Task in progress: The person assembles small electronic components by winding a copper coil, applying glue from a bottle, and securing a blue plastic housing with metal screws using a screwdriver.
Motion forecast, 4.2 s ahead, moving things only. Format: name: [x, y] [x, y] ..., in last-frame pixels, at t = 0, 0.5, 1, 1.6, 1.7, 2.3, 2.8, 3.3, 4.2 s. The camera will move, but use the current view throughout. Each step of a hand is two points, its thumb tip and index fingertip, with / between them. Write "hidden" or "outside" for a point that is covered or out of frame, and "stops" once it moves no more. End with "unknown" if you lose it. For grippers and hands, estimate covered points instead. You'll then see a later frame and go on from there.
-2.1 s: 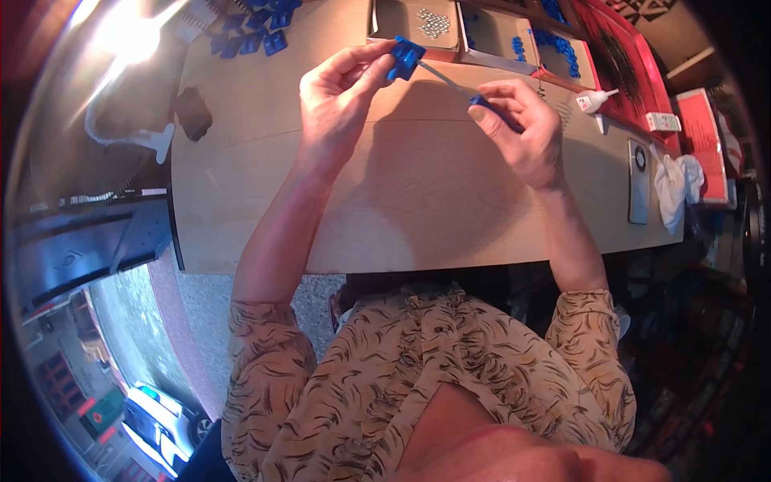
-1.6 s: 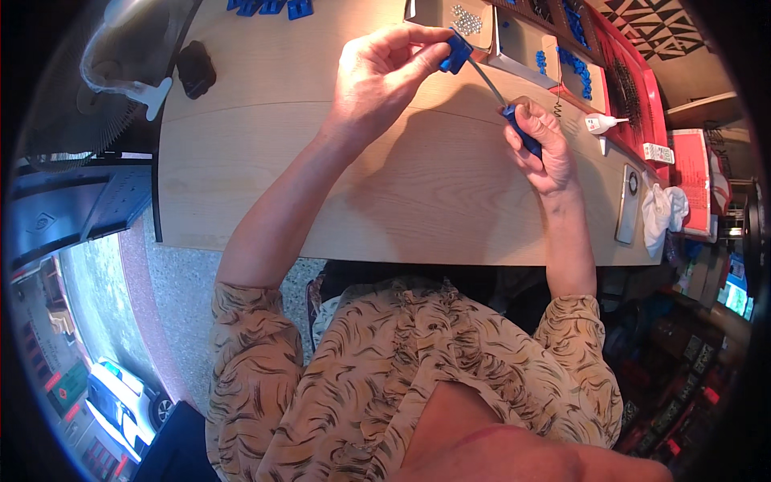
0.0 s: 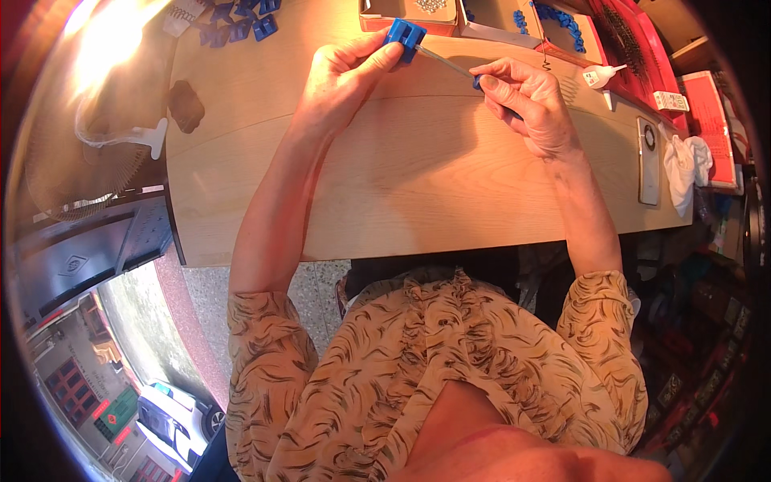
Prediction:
blue plastic housing: [405, 40] [405, 37] [407, 37] [399, 30] [378, 19] [429, 56] [432, 80] [440, 83] [432, 87]
blue-handled screwdriver: [477, 82] [465, 77] [468, 79] [458, 69] [465, 70] [586, 108] stops
left hand: [397, 52]/[406, 40] [400, 50]/[409, 33] [400, 48]/[407, 31] [395, 39]/[400, 24] [365, 28]/[376, 17] [420, 53]/[428, 47] [439, 77]/[440, 62] [440, 86]/[443, 67] [436, 105]/[423, 72]
right hand: [486, 80]/[474, 76] [477, 86]/[470, 77] [480, 85]/[466, 87] [474, 81]/[462, 78] [484, 84]/[474, 74] [557, 101]/[571, 78] [451, 102]/[443, 75] [450, 72]/[450, 61] [452, 71]/[446, 66]

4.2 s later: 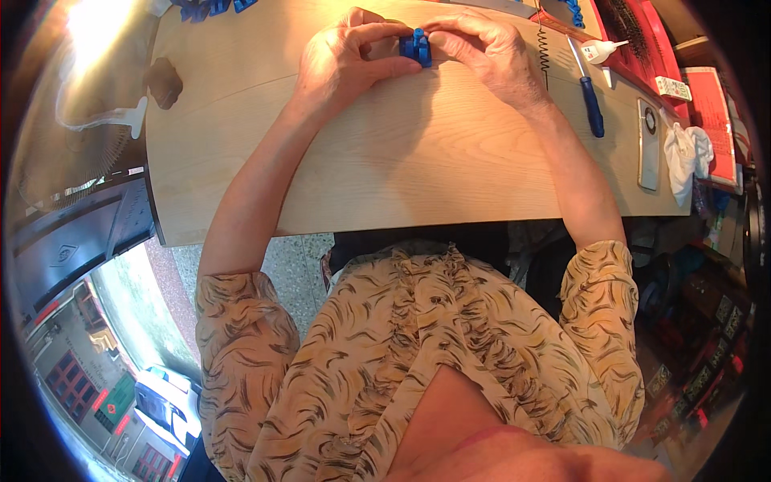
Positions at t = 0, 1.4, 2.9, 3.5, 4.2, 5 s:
black coiled wire antenna: [543, 48] [543, 48] [543, 41] [578, 46] [607, 60] [621, 67]
left hand: [421, 69]/[408, 35] [418, 59]/[406, 28] [415, 59]/[409, 33] [422, 25]/[428, 6] [551, 1]/outside outside
right hand: [437, 32]/[432, 28] [418, 40]/[422, 30] [535, 45]/[542, 44] [567, 49]/[562, 45] [593, 61]/[598, 52] [613, 62]/[609, 55]

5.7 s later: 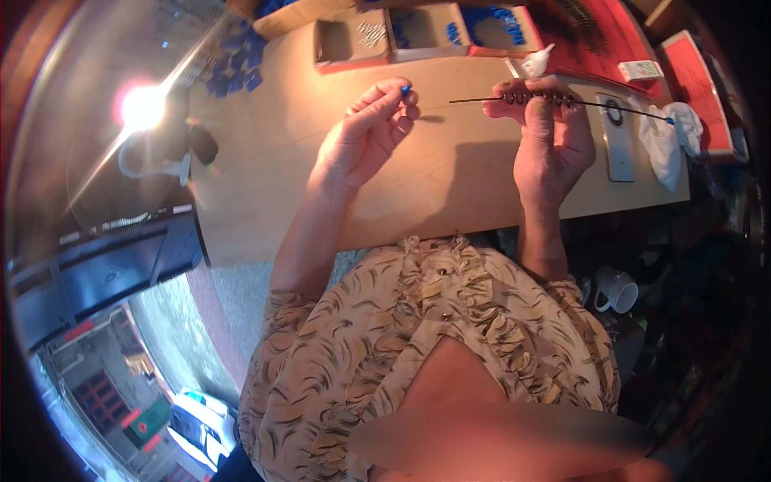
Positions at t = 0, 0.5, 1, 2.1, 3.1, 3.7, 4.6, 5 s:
blue plastic housing: [381, 115] [381, 115] [381, 115] [381, 115] [395, 112] [402, 110] stops
black coiled wire antenna: [536, 99] [463, 100] [463, 104] [441, 98] [471, 78] stops
small blue plastic sleeve: [406, 90] [393, 125] [392, 129] [423, 134] [474, 102] stops
white glue bottle: [536, 63] [536, 63] [536, 63] [536, 63] [536, 63] [544, 57] [441, 62] [425, 65]
left hand: [391, 92]/[406, 86] [378, 127]/[398, 114] [378, 129]/[397, 121] [421, 143]/[424, 133] [387, 131]/[383, 95] [340, 92]/[339, 82] [401, 116]/[398, 98] unknown
right hand: [538, 97]/[527, 81] [468, 100]/[462, 86] [467, 101]/[462, 93] [436, 103]/[434, 107] [534, 79]/[553, 77] [533, 63]/[547, 52] [448, 47]/[435, 64] [428, 39]/[427, 57]

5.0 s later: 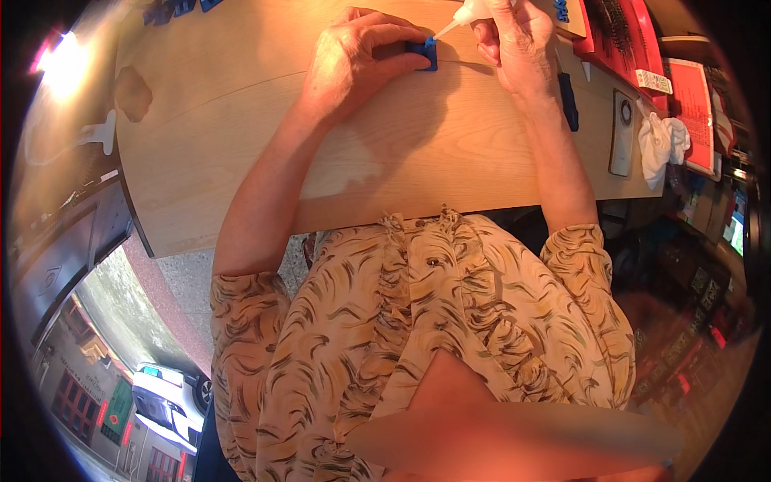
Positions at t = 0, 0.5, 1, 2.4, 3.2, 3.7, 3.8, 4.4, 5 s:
blue plastic housing: [424, 53] [425, 54] [421, 53] [409, 51] [403, 50] [405, 49] [405, 50] [408, 50] [413, 52]
white glue bottle: [475, 10] [476, 10] [473, 15] [625, 80] [618, 84] [610, 75] [615, 72] [577, 49] [571, 41]
right hand: outside/[478, 1] outside/[476, 4] outside [630, 73]/[618, 45] [609, 89]/[618, 64] [600, 80]/[614, 63] [604, 77]/[614, 63] [570, 52]/[579, 52] [563, 47]/[574, 59]

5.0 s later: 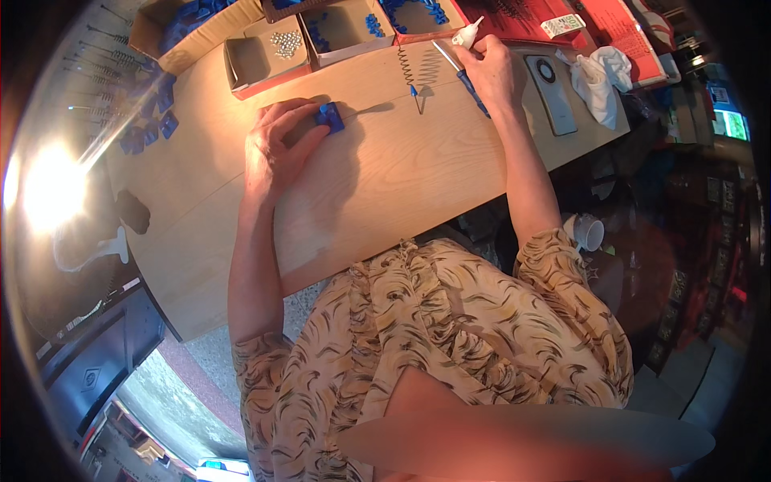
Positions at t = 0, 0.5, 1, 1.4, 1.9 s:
black coiled wire antenna: [406, 67] [406, 67] [406, 67] [401, 68] [340, 62]
small blue plastic sleeve: [413, 90] [413, 90] [413, 90] [410, 92] [335, 84]
right hand: [460, 46]/[476, 51] [472, 67]/[472, 57] [421, 64]/[397, 54] [401, 69]/[409, 73] [367, 40]/[357, 51]

